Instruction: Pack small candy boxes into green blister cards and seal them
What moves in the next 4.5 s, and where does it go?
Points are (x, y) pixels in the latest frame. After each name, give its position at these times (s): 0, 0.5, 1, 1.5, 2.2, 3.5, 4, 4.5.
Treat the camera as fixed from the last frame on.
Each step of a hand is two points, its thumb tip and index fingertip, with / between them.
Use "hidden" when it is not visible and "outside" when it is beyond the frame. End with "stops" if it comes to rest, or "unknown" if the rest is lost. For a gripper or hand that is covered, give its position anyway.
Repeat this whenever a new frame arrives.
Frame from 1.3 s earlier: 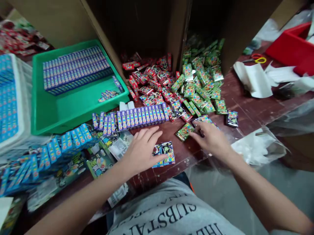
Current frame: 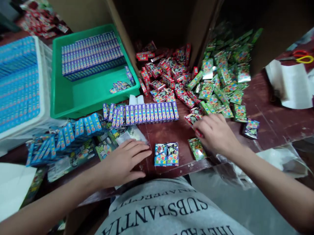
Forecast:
green blister card in clear sleeve: (110, 153) (122, 163) (122, 178) (128, 179) (132, 178) (137, 173) (138, 173) (135, 170)
blue candy box: (160, 155) (160, 155) (153, 163) (152, 176) (151, 176) hidden hidden hidden
purple candy box: (172, 154) (172, 154) (163, 165) (161, 173) (158, 175) hidden hidden hidden
green candy box: (197, 149) (197, 149) (197, 149) (197, 149) (197, 149) (197, 149) (198, 149) (164, 155)
red candy box: (193, 119) (183, 148) hidden hidden hidden (160, 165) (162, 164) (155, 161)
left hand: (144, 173)/(153, 155) (124, 183)/(144, 166) (141, 191)/(138, 160) (147, 190)/(143, 162) (154, 189)/(146, 160) (159, 178)/(152, 153) (156, 180)/(154, 156) (152, 175)/(148, 152)
right hand: (194, 128)/(191, 127) (185, 161)/(176, 134) (161, 177)/(153, 152) (159, 182)/(149, 163) (163, 189)/(151, 160) (167, 175)/(154, 155) (196, 161)/(184, 139) (167, 163)/(148, 149)

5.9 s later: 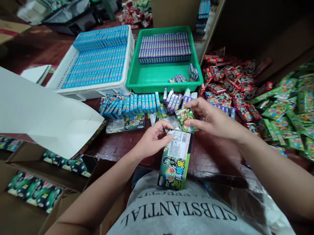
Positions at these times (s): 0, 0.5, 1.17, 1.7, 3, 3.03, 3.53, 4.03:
green blister card in clear sleeve: (175, 160) (177, 162) (174, 161) (169, 164) (168, 161) (168, 159) (168, 152) (169, 154)
green candy box: (186, 120) (177, 130) (171, 127) hidden hidden hidden hidden hidden
white sticker sheet: (190, 95) (190, 95) (190, 95) (190, 95) (189, 96) (189, 97) (207, 80) (239, 128)
left hand: (176, 138)/(173, 131) (172, 144)/(164, 135) (168, 143)/(162, 132) (155, 138)/(156, 138) (166, 130)/(167, 131) (167, 129)/(167, 130) (169, 124)/(169, 126) (225, 133)/(224, 107)
right hand: (186, 123)/(181, 105) (182, 131)/(172, 121) (178, 136)/(169, 125) (175, 144)/(174, 136) (194, 90)/(186, 88) (193, 91)/(186, 90) (226, 78)/(225, 83) unknown

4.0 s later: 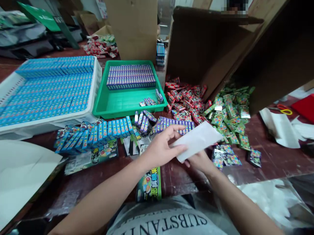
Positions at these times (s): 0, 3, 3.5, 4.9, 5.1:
white sticker sheet: (197, 140) (214, 167) (194, 186) (197, 166) (195, 163)
left hand: (185, 149)/(181, 127) (212, 169)/(217, 160) (189, 160)/(187, 159) (189, 147)/(184, 147) (189, 146)/(185, 146)

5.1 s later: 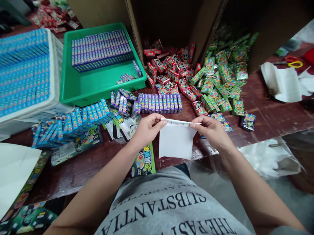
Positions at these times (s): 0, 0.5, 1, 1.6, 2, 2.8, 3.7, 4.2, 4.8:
green blister card in clear sleeve: (143, 153) (143, 153) (143, 153) (150, 161) (150, 167) (123, 144) (141, 166) (144, 169) (141, 173)
white sticker sheet: (177, 138) (177, 143) (180, 145) (164, 158) stops
left hand: (168, 122)/(166, 123) (171, 127)/(168, 120) (184, 144)/(182, 134) (131, 144)/(133, 130) (122, 153)/(118, 134) (72, 174)/(63, 152) (109, 155)/(112, 147) (119, 157)/(121, 152) (119, 164)/(121, 156)
right hand: (192, 124)/(193, 126) (192, 125)/(190, 125) (184, 125)/(180, 113) (146, 140)/(137, 120) (122, 148)/(111, 124) (134, 147)/(146, 115) (129, 147)/(133, 115) (134, 147)/(130, 118) (124, 157)/(117, 146)

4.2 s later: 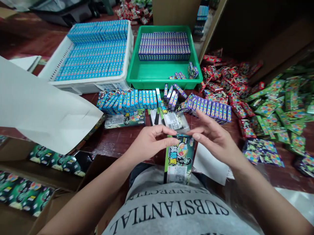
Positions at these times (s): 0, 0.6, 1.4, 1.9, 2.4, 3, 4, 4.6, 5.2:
green blister card in clear sleeve: (180, 160) (176, 164) (138, 133) (141, 140) (43, 114) (62, 103) (59, 106) stops
green blister card in clear sleeve: hidden hidden hidden hidden hidden (155, 114) (165, 111) (150, 135) (134, 149)
left hand: (177, 139)/(177, 136) (176, 145)/(175, 140) (99, 146)/(105, 141) (127, 152)/(132, 128) (20, 133)/(18, 116) (49, 114)/(35, 96) (169, 114)/(163, 110) (149, 128)/(149, 126) (134, 141)/(135, 142)
right hand: (195, 136)/(198, 109) (182, 141)/(178, 129) (155, 127)/(159, 118) (150, 149)/(137, 130) (93, 146)/(79, 132) (132, 141)/(127, 120) (174, 119)/(172, 114) (168, 117)/(165, 113) (143, 133)/(150, 129)

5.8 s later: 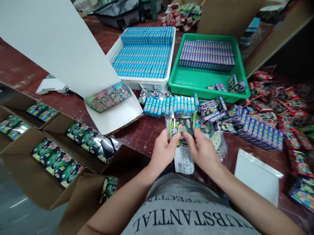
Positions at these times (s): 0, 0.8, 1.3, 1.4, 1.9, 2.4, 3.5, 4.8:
green blister card in clear sleeve: (183, 144) (195, 165) (200, 167) (201, 167) (181, 161) (188, 139) stops
blue candy box: hidden hidden hidden hidden hidden (193, 102) (218, 138) (218, 138)
purple candy box: hidden hidden hidden hidden (225, 123) (221, 126) (241, 143) hidden
left hand: (179, 135)/(177, 132) (183, 137)/(182, 131) (193, 135)/(191, 137) (194, 140)/(192, 140) (166, 137)/(164, 140) (198, 108)/(197, 93) (271, 125)/(270, 119) (301, 163)/(300, 161)
right hand: (185, 135)/(185, 134) (203, 141)/(199, 134) (203, 135)/(201, 137) (206, 137)/(201, 140) (231, 129)/(221, 121) (228, 129)/(218, 127) outside outside

